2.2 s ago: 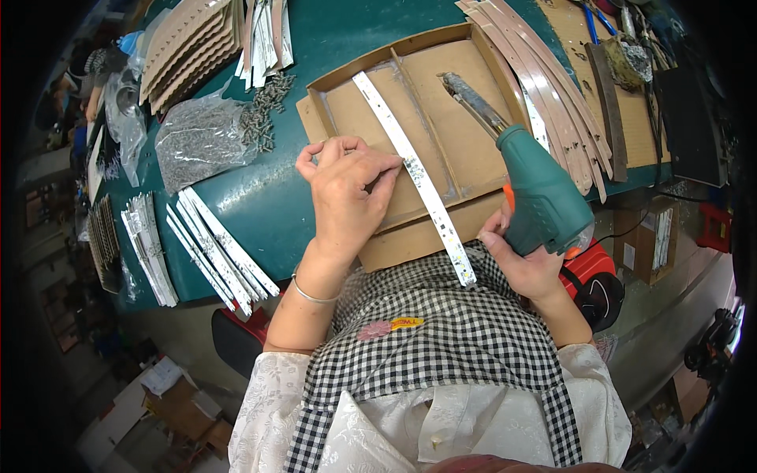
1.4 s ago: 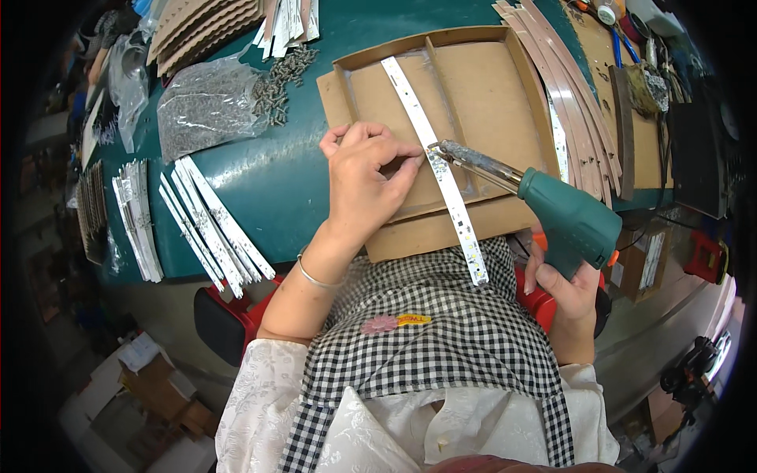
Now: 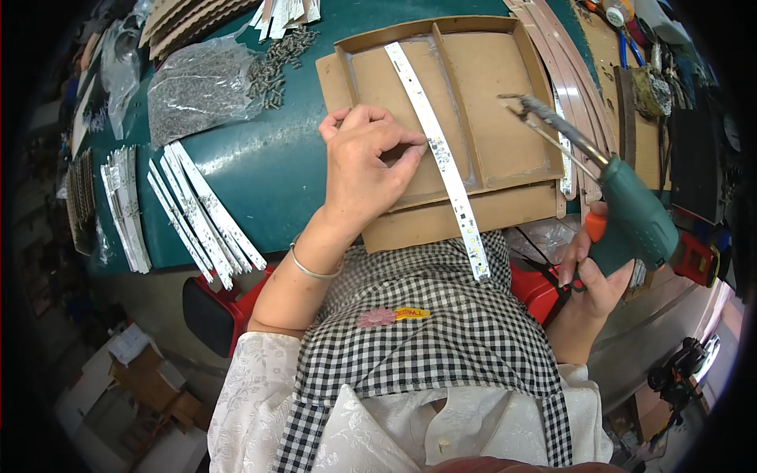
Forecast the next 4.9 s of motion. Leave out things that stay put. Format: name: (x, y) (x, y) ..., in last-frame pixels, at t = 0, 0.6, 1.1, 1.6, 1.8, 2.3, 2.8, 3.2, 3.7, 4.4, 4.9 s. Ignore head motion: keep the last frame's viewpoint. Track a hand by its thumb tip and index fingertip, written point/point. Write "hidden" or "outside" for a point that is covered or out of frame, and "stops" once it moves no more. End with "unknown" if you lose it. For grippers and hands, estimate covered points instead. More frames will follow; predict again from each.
green soldering gun: (625, 199) (644, 203) (619, 166) (612, 149) (613, 146) (602, 134) (628, 151) (662, 187) (566, 179) (601, 175) (604, 175)
white LED circuit strip: (442, 154) (442, 154) (410, 151) (208, 215) (211, 205) (203, 198) stops
white LED circuit strip: hidden hidden hidden hidden hidden hidden (579, 118) (541, 97) (443, 145) stops
small metal spring: (427, 143) (429, 143) (384, 139) hidden hidden hidden hidden hidden hidden hidden hidden
left hand: (418, 150)/(420, 140) (420, 192)/(436, 169) (435, 265)/(459, 242) (240, 256)/(252, 242) (237, 249)/(250, 234) (246, 211)/(254, 189) (302, 65)/(300, 60) (312, 71)/(301, 68) (300, 72)/(299, 65) (311, 81)/(303, 81) (315, 50)/(311, 40)
right hand: (580, 264)/(599, 200) (576, 219)/(616, 193) (581, 192)/(618, 177) (587, 177)/(622, 162) (592, 177)/(624, 159) (586, 167)/(620, 143) (607, 181)/(630, 169) (595, 211)/(631, 186) (507, 226)/(537, 184) (543, 216)/(580, 176) (547, 214)/(581, 174)

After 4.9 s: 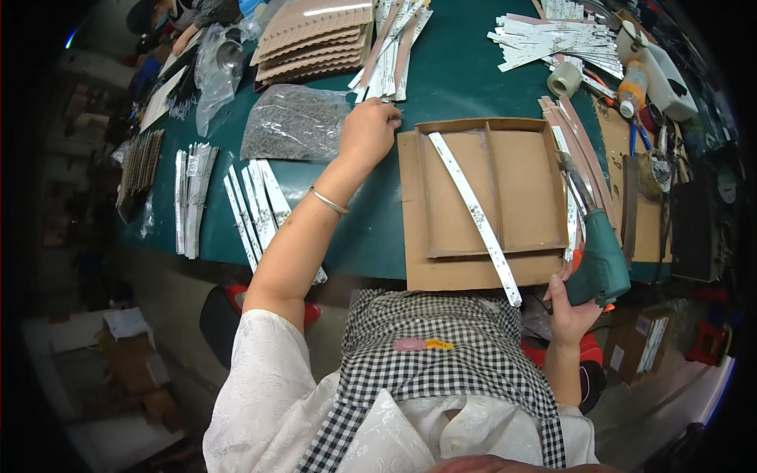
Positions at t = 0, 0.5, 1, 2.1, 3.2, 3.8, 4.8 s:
green soldering gun: (601, 245) (596, 246) (595, 241) (557, 252) (553, 223) (558, 222) (543, 221)
left hand: (395, 123)/(394, 114) (398, 129)/(394, 125) (392, 129)/(391, 126) (390, 155)/(389, 153) (479, 266)/(483, 254) (479, 276)/(484, 270) (472, 276)/(477, 268)
right hand: (552, 277)/(583, 245) (550, 276)/(576, 251) (554, 273)/(578, 252) (513, 289)/(534, 259) (494, 272)/(523, 232) (493, 277)/(529, 224) (482, 278)/(514, 224)

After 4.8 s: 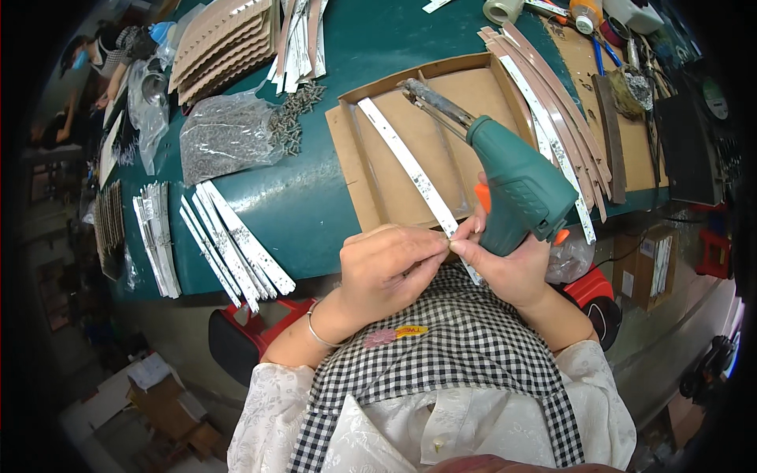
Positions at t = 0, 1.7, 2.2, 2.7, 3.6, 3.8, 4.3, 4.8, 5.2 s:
green soldering gun: (511, 169) (491, 192) (502, 197) (538, 209) (533, 219) (533, 220) (568, 208) (660, 234) (624, 194)
small metal spring: (450, 244) (411, 179) (412, 182) (412, 185) (413, 184) (414, 185) (413, 185) (407, 185) hidden
left hand: (440, 251)/(442, 243) (402, 185)/(405, 179) (404, 188)/(404, 181) (408, 187)/(404, 183) (407, 189)/(405, 183) (409, 189)/(406, 183) (408, 189)/(406, 183) (394, 200)/(392, 183) (450, 265)/(466, 245)
right hand: (453, 249)/(476, 180) (461, 249)/(474, 213) (460, 249)/(473, 220) (517, 271)/(528, 219) (516, 275)/(526, 239) (516, 277)/(525, 241) (537, 274)/(550, 218) (599, 285)/(627, 225) (590, 219)/(618, 201)

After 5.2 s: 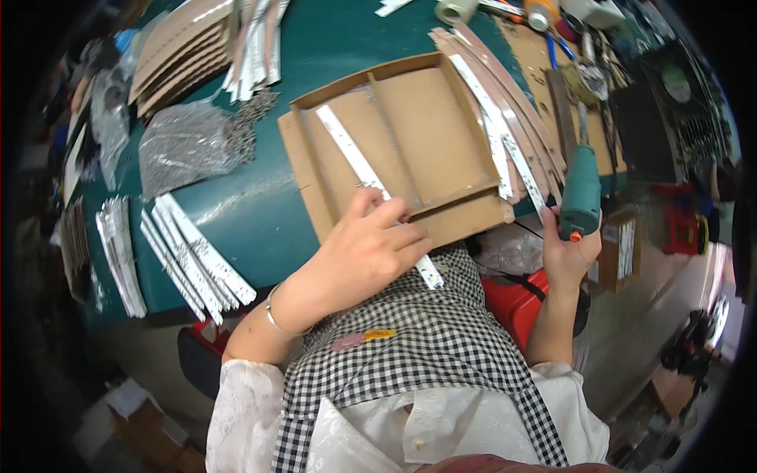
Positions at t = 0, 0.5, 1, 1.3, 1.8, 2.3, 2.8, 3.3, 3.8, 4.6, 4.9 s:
green soldering gun: (581, 183) (577, 174) (579, 168) (604, 193) (474, 206) (496, 181) (483, 154) (468, 158) (500, 159) (518, 190) (525, 196)
white LED circuit strip: (378, 193) (216, 237) (199, 252) stops
white LED circuit strip: (507, 136) (509, 128) (512, 127) (503, 162) (399, 191) stops
small metal spring: hidden hidden hidden hidden hidden hidden hidden (414, 225) (384, 183) stops
left hand: (406, 263)/(421, 243) (262, 285)/(268, 268) (205, 284)/(214, 272) (212, 270)/(216, 255) (268, 114)/(269, 109) (268, 112)/(262, 110) (389, 219)/(396, 184) (406, 230)/(410, 215) (371, 189)/(376, 181) stops
right hand: (547, 210)/(575, 191) (546, 203)/(564, 185) (540, 205)/(563, 178) (532, 242)/(568, 192) (443, 247)/(458, 212) (459, 225)/(480, 191) (430, 225)/(452, 175) (416, 221)/(426, 206) (442, 222)/(464, 166) (487, 248)/(499, 201) (492, 253)/(505, 204)

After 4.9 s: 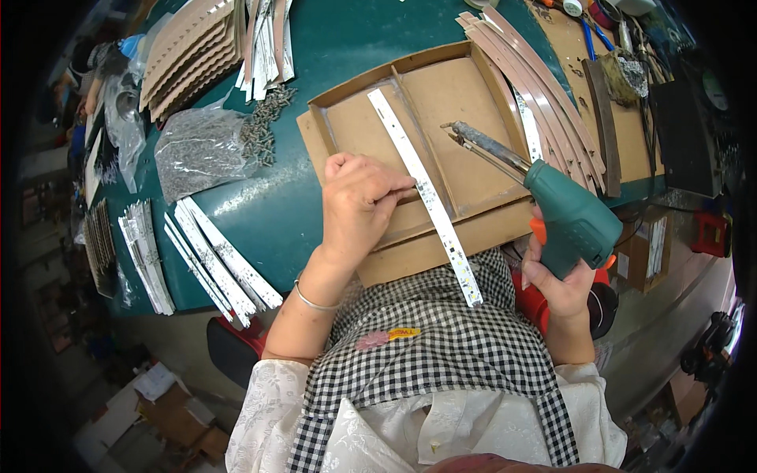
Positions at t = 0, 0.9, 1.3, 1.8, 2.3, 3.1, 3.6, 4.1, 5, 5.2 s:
green soldering gun: (562, 203) (544, 225) (543, 223) (543, 225) (543, 225) (609, 182) (592, 146) (641, 166) (548, 210) (556, 201)
white LED circuit strip: (428, 195) (428, 195) (428, 195) (428, 195) (428, 195) (428, 195) (425, 196) (246, 256) (244, 265) (244, 265)
white LED circuit strip: hidden hidden hidden hidden hidden hidden hidden (567, 102) (422, 186) (420, 191)
left hand: (400, 188)/(406, 182) (400, 187)/(403, 184) (400, 187)/(405, 185) (402, 189)/(405, 186) (401, 185)/(404, 185) (396, 192)/(395, 180) (454, 267)/(475, 246) (301, 311)/(307, 293) (276, 159)/(268, 160) (278, 156)/(268, 159)
right hand: (525, 264)/(541, 211) (526, 288)/(538, 232) (525, 285)/(534, 238) (523, 284)/(532, 242) (524, 283)/(534, 233) (558, 209)/(586, 186) (579, 183)/(605, 151) (590, 193)/(615, 166) (490, 249)/(516, 208) (498, 244)/(526, 201)

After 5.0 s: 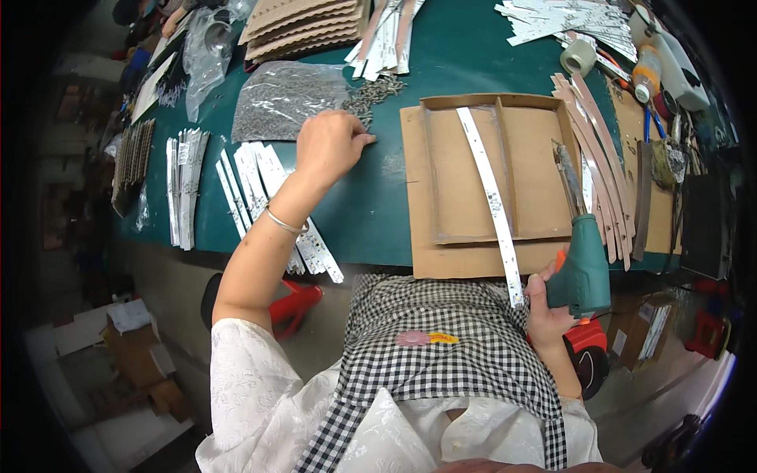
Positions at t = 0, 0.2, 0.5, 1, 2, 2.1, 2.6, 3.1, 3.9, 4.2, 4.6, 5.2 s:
green soldering gun: (585, 254) (594, 249) (603, 242) (568, 209) (565, 220) (559, 222) (553, 221) (595, 236) (589, 255) (585, 251) (586, 250) (634, 249)
small metal spring: hidden hidden hidden (508, 251) (481, 194) stops
left hand: (365, 138)/(357, 136) (366, 136)/(355, 136) (378, 144)/(374, 140) (499, 255)/(514, 229) (466, 191)/(474, 191) (467, 191)/(475, 191) (467, 192)/(475, 192) (469, 195)/(477, 195) stops
right hand: (529, 277)/(560, 247) (538, 274)/(569, 243) (544, 270)/(578, 234) (513, 254)/(529, 238) (522, 250)/(528, 250) (519, 253)/(523, 252) (508, 264)/(525, 238) (553, 280)/(572, 241) (562, 305)/(575, 262) (560, 303)/(570, 263) (557, 301)/(572, 263) (597, 301)/(607, 251)

